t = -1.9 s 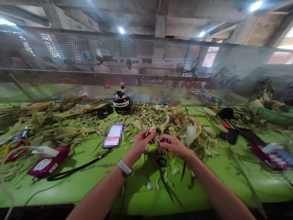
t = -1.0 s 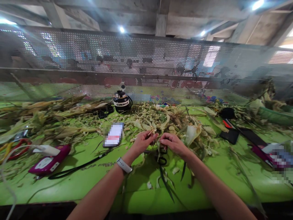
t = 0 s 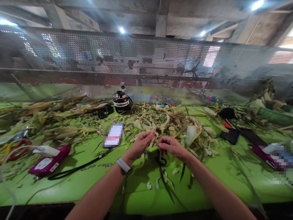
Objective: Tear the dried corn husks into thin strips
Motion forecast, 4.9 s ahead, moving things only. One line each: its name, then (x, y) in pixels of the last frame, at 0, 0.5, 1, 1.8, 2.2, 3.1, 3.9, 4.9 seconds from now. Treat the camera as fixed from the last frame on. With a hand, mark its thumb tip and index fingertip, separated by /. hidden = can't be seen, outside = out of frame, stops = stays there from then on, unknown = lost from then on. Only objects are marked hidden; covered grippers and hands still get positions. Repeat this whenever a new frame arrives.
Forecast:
thin pale corn husk strip: (156, 139) (156, 139) (155, 135) (158, 138) (161, 131) hidden hidden hidden
wide yellow-green corn husk: hidden hidden hidden hidden hidden hidden (184, 116) (159, 135)
left hand: (156, 134)/(153, 142) (153, 132)/(156, 133) (155, 134)/(158, 131) (140, 127)/(144, 125) (130, 124)/(133, 122) (137, 125)/(139, 124) (141, 125)/(144, 126) (158, 136)/(155, 140)
right hand: (157, 146)/(160, 148) (161, 142)/(164, 147) (158, 142)/(159, 141) (163, 149)/(168, 150) (165, 130)/(160, 134) (180, 122)/(177, 123) (186, 108)/(187, 109) (159, 125)/(159, 120)

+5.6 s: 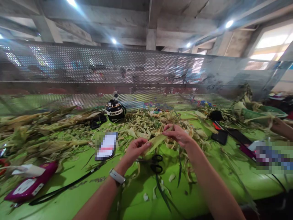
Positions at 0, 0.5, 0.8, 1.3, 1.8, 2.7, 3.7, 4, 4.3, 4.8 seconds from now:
wide yellow-green corn husk: (157, 141) (150, 133) (141, 134) (136, 133) (131, 129) (123, 126) (132, 129) (144, 136) (150, 133) (155, 130)
black-handled scissors: (154, 163) (154, 163) (154, 163) (154, 163) (153, 162) (168, 149) (157, 149) (155, 153) stops
left hand: (152, 145)/(149, 146) (136, 134)/(133, 134) (133, 130)/(131, 130) (138, 132)/(135, 130) (133, 130)/(130, 129) (132, 129)/(130, 128) (131, 131)/(131, 127) (140, 136)/(145, 134) (140, 135)/(141, 132) (152, 142)/(149, 150)
right hand: (163, 134)/(165, 131) (164, 130)/(165, 130) (154, 138)/(156, 137) (149, 141)/(152, 141) (157, 164)/(155, 158) (168, 153)/(166, 149) (161, 150)/(160, 148) (151, 141)/(152, 146) (149, 139)/(154, 143) (152, 135)/(155, 138)

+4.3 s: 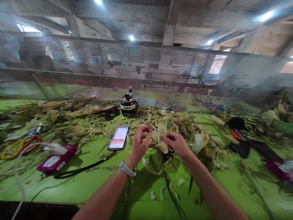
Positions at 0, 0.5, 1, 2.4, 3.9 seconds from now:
wide yellow-green corn husk: (163, 132) (168, 130) (173, 128) (160, 143) (158, 148)
left hand: (152, 133)/(153, 130) (163, 142)/(159, 150) (155, 134)/(151, 143) (160, 145)/(156, 148) (154, 148)/(156, 150)
right hand: (161, 138)/(166, 143) (164, 135)/(167, 138) (167, 132)/(169, 136) (159, 145)/(159, 145) (163, 147)/(161, 149)

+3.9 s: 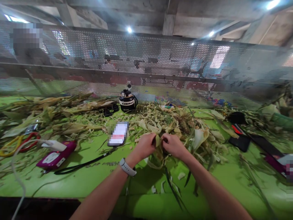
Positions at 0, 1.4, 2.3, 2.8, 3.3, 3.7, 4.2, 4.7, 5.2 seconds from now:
wide yellow-green corn husk: (158, 144) (160, 140) (163, 138) (163, 135) (131, 119) (126, 122) (139, 120) (148, 121) (152, 129)
left hand: (155, 143)/(156, 145) (161, 144)/(159, 145) (163, 149)/(167, 146) (167, 142)/(159, 149) (134, 120)/(134, 119) (128, 118)/(127, 123) (143, 122)/(144, 121) (144, 127)/(143, 131) (153, 131)/(154, 130)
right hand: (164, 143)/(161, 145) (160, 138)/(163, 138) (164, 132)/(165, 134) (163, 132)/(163, 136) (178, 121)/(177, 125) (144, 128)/(146, 128) (155, 107)/(159, 110) (153, 125)/(151, 123) (157, 131)/(156, 130)

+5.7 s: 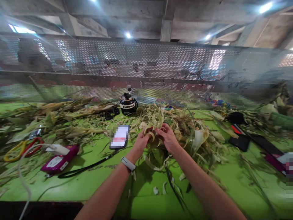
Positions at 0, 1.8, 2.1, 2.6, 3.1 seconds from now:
wide yellow-green corn husk: (154, 131) (148, 129) (150, 132) (155, 134) (138, 124)
left hand: (153, 134)/(154, 130) (147, 130)/(147, 131) (149, 132)/(147, 137) (157, 138)/(155, 141) (138, 124)/(136, 128)
right hand: (157, 130)/(160, 129) (150, 141)/(154, 138) (151, 143)/(154, 141) (159, 149)/(159, 146) (164, 126)/(158, 130)

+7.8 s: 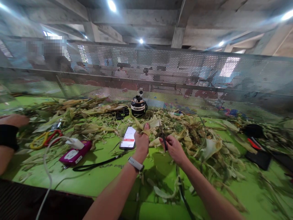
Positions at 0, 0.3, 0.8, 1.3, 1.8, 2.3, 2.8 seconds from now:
wide yellow-green corn husk: (147, 128) (147, 128) (147, 128) (147, 128) (148, 128) (163, 141) (163, 142)
black-handled scissors: (164, 139) (164, 139) (164, 139) (164, 140) (168, 152) (165, 163) (165, 163)
right hand: (159, 139)/(167, 144) (159, 140)/(162, 144) (159, 139)/(164, 145) (159, 139)/(166, 145) (166, 156)/(170, 153) (168, 140)/(170, 146) (166, 141)/(169, 146)

